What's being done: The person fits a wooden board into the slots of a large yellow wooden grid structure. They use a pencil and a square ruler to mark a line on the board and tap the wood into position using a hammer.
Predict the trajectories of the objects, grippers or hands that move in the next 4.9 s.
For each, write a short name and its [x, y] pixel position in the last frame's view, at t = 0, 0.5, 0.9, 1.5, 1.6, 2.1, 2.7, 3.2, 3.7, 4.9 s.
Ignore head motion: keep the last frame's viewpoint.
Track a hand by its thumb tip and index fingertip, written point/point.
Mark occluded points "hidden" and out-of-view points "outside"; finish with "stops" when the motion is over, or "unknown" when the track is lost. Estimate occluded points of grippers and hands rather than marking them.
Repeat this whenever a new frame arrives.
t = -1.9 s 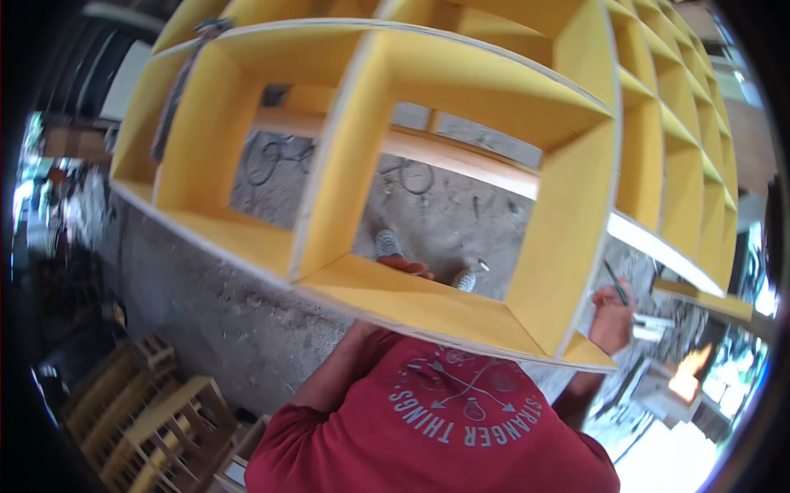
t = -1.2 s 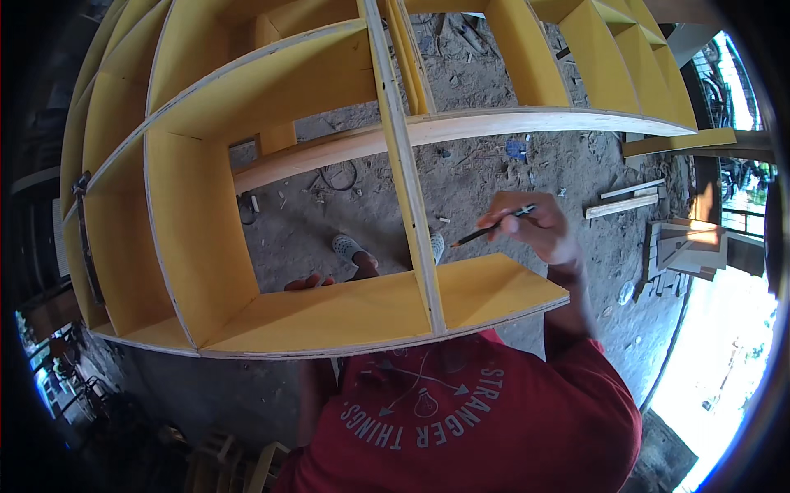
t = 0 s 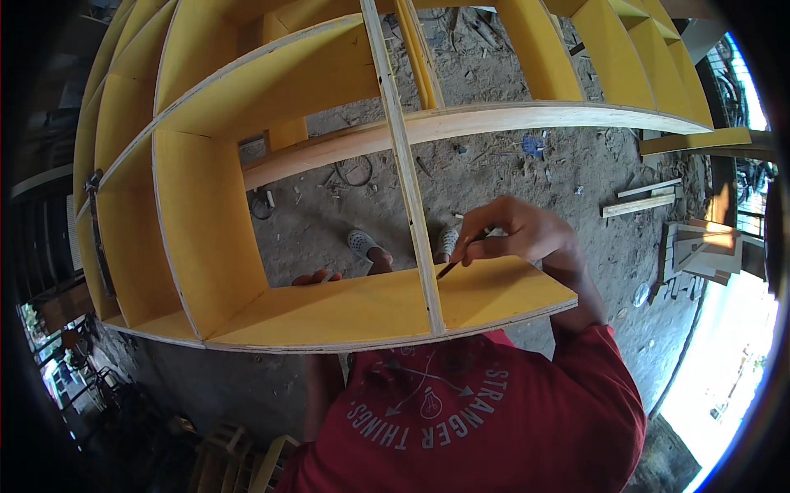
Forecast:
plywood board with one yellow face: [380, 309] [383, 303] [407, 343] [321, 372] [307, 370] [304, 370] [417, 279] [467, 296] [422, 275] [384, 245]
dark green pencil: [462, 254] [536, 244] [543, 285] [473, 343] [453, 351] [448, 366] hidden hidden hidden [570, 215]
left hand: [296, 307]/[307, 277] [303, 305]/[310, 278] [292, 334]/[299, 304] [310, 410]/[301, 379] [300, 404]/[292, 375] [287, 398]/[281, 366] [327, 354]/[332, 345] [380, 400]/[375, 397] [336, 322]/[327, 307] [289, 270]/[288, 259]
right hand: [473, 257]/[460, 255] [553, 319]/[542, 290] [545, 333]/[546, 320] [469, 355]/[465, 363] [452, 360]/[445, 371] [446, 373]/[437, 379] [550, 303]/[549, 270] [537, 283]/[529, 255] [554, 286]/[556, 264] [555, 247]/[563, 223]

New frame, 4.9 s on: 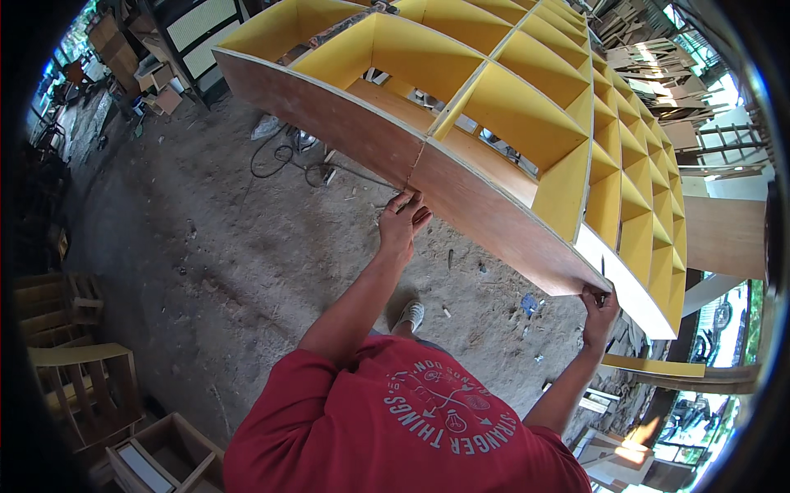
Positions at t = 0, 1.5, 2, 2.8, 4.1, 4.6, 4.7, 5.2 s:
plywood board with one yellow face: [506, 228] [502, 235] [505, 234] [504, 238] [447, 192] [460, 192] stops
dark green pencil: [602, 271] [600, 275] [605, 274] [599, 276] [467, 200] [459, 198] stops
left hand: [419, 197]/[412, 195] [393, 193]/[398, 188] [395, 193]/[402, 189] [459, 217]/[454, 209] [484, 221]/[469, 213] stops
right hand: [587, 288]/[595, 278] [583, 291]/[592, 276] [587, 290]/[597, 275] [578, 292]/[593, 272] [455, 182]/[453, 170] [452, 177]/[444, 163] stops

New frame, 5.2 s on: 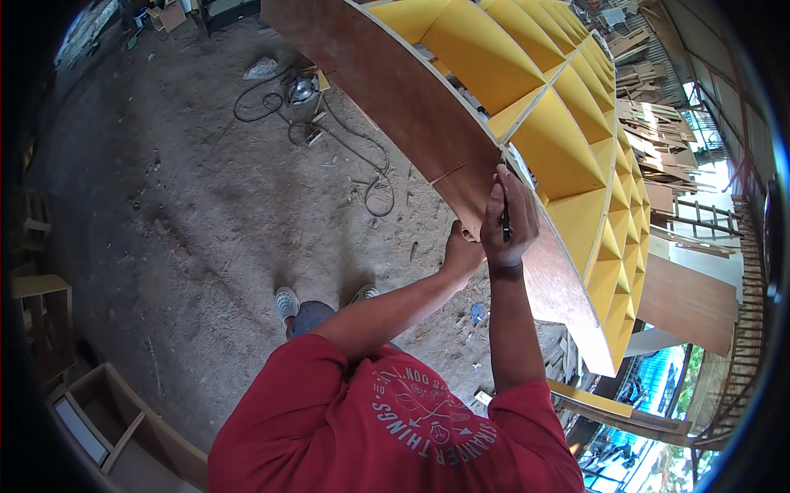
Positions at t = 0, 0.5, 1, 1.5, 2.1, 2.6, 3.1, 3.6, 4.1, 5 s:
plywood board with one yellow face: [473, 198] [472, 196] [472, 196] [486, 199] [368, 192] [180, 75] [144, 13] outside outside outside
dark green pencil: [504, 210] [504, 207] [504, 207] [546, 196] [478, 230] [283, 78] [211, 17] outside outside outside
left hand: [496, 234]/[478, 222] [494, 235]/[477, 220] [495, 233]/[477, 220] [502, 231]/[482, 219] [334, 177]/[329, 164] [154, 69]/[150, 72] [125, 10]/[123, 17] outside outside outside
right hand: [503, 189]/[503, 171] [503, 190]/[504, 171] [505, 187]/[504, 170] [532, 187]/[544, 175] [457, 187]/[453, 187] [269, 59]/[258, 67] [201, 10]/[200, 23] outside outside outside

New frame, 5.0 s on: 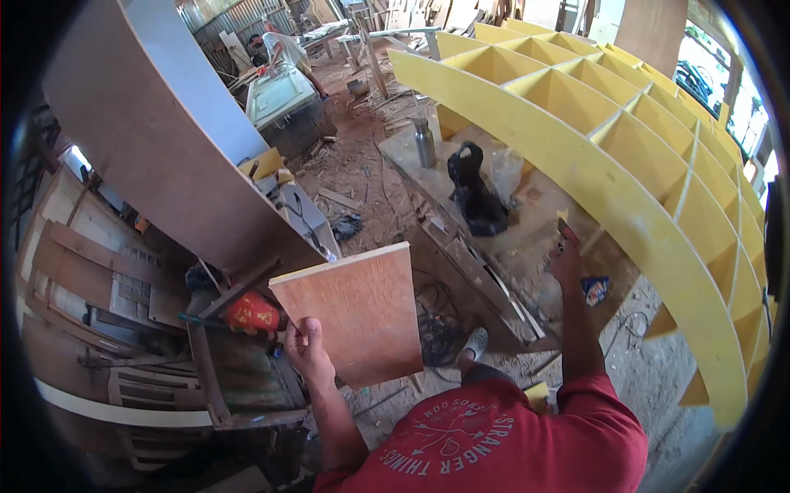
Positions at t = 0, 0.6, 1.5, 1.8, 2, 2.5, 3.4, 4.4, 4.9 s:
plywood board with one yellow face: [358, 317] [367, 199] [380, 151] [420, 135] [453, 145] [463, 131] stops
dark green pencil: [559, 244] hidden hidden hidden [548, 135] [552, 126] [550, 132] stops
metal try square with dark handle: hidden [557, 252] [530, 241] [544, 141] [481, 106] [484, 92] stops
left hand: [311, 322]/[312, 321] [324, 193]/[326, 202] [348, 137]/[352, 141] [387, 115]/[398, 116] [415, 117]/[426, 121] [434, 101]/[441, 109] [435, 82]/[447, 91] [443, 87]/[453, 100] [444, 87]/[453, 99]
right hand: [553, 250]/[562, 239] [560, 235]/[567, 237] [556, 249]/[568, 247] [585, 177]/[595, 184] [526, 126]/[532, 127] [534, 111]/[531, 112] [531, 114]/[530, 119] [539, 118]/[537, 118] [539, 119]/[537, 119]

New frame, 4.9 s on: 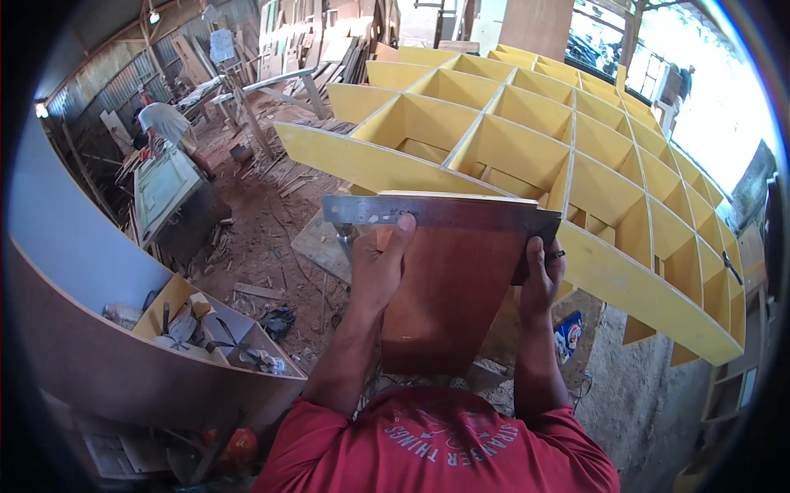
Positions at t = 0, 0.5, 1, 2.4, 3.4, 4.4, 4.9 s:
plywood board with one yellow face: [444, 288] [442, 283] [450, 287] [448, 292] [455, 294] [454, 310] [451, 313]
dark green pencil: [555, 255] [565, 249] [574, 242] [561, 261] [553, 268] [468, 284] [492, 286]
metal try square with dark handle: [460, 214] [451, 213] [459, 224] [460, 234] [466, 238] [477, 243] [468, 244]
left hand: [404, 219]/[414, 227] [396, 213]/[406, 231] [407, 226]/[411, 253] [407, 238]/[409, 265] [426, 244]/[424, 275] [440, 255]/[440, 272] [436, 258]/[438, 272]
right hand: [535, 238]/[529, 234] [585, 242]/[566, 236] [556, 232]/[563, 219] [551, 249]/[551, 236] [532, 251]/[535, 240] [461, 277]/[460, 256] [463, 281]/[466, 262]

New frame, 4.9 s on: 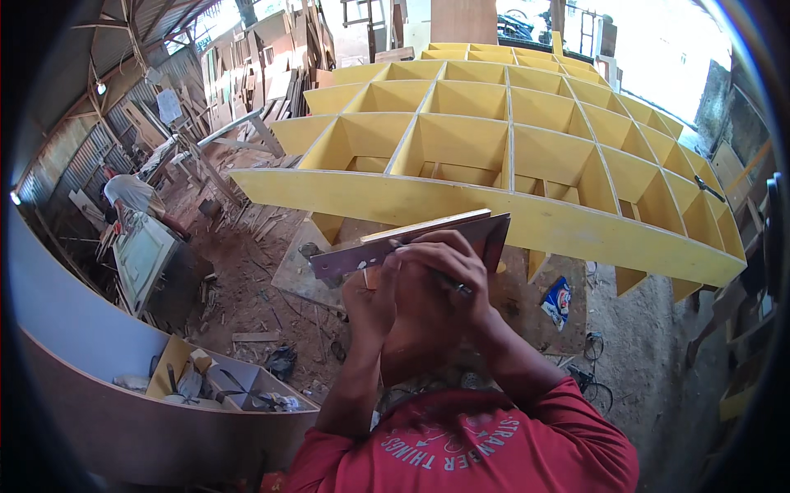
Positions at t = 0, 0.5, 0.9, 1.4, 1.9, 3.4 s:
plywood board with one yellow face: [417, 308] [416, 319] [428, 326] [464, 353] [442, 353] [420, 327]
dark green pencil: [438, 271] [419, 289] [493, 305] [567, 335] [606, 372] hidden
metal try square with dark handle: [417, 239] [409, 253] [434, 272] [491, 300] [568, 342] hidden
left hand: [389, 260]/[396, 273] [393, 272]/[395, 272] [405, 284]/[405, 297] [436, 297]/[437, 307] [390, 313]/[381, 304] [406, 271]/[404, 286]
right hand: [411, 274]/[405, 255] [399, 285]/[389, 268] [477, 293]/[473, 282] [555, 318]/[555, 306] [598, 358]/[595, 357] [503, 323]/[497, 315]

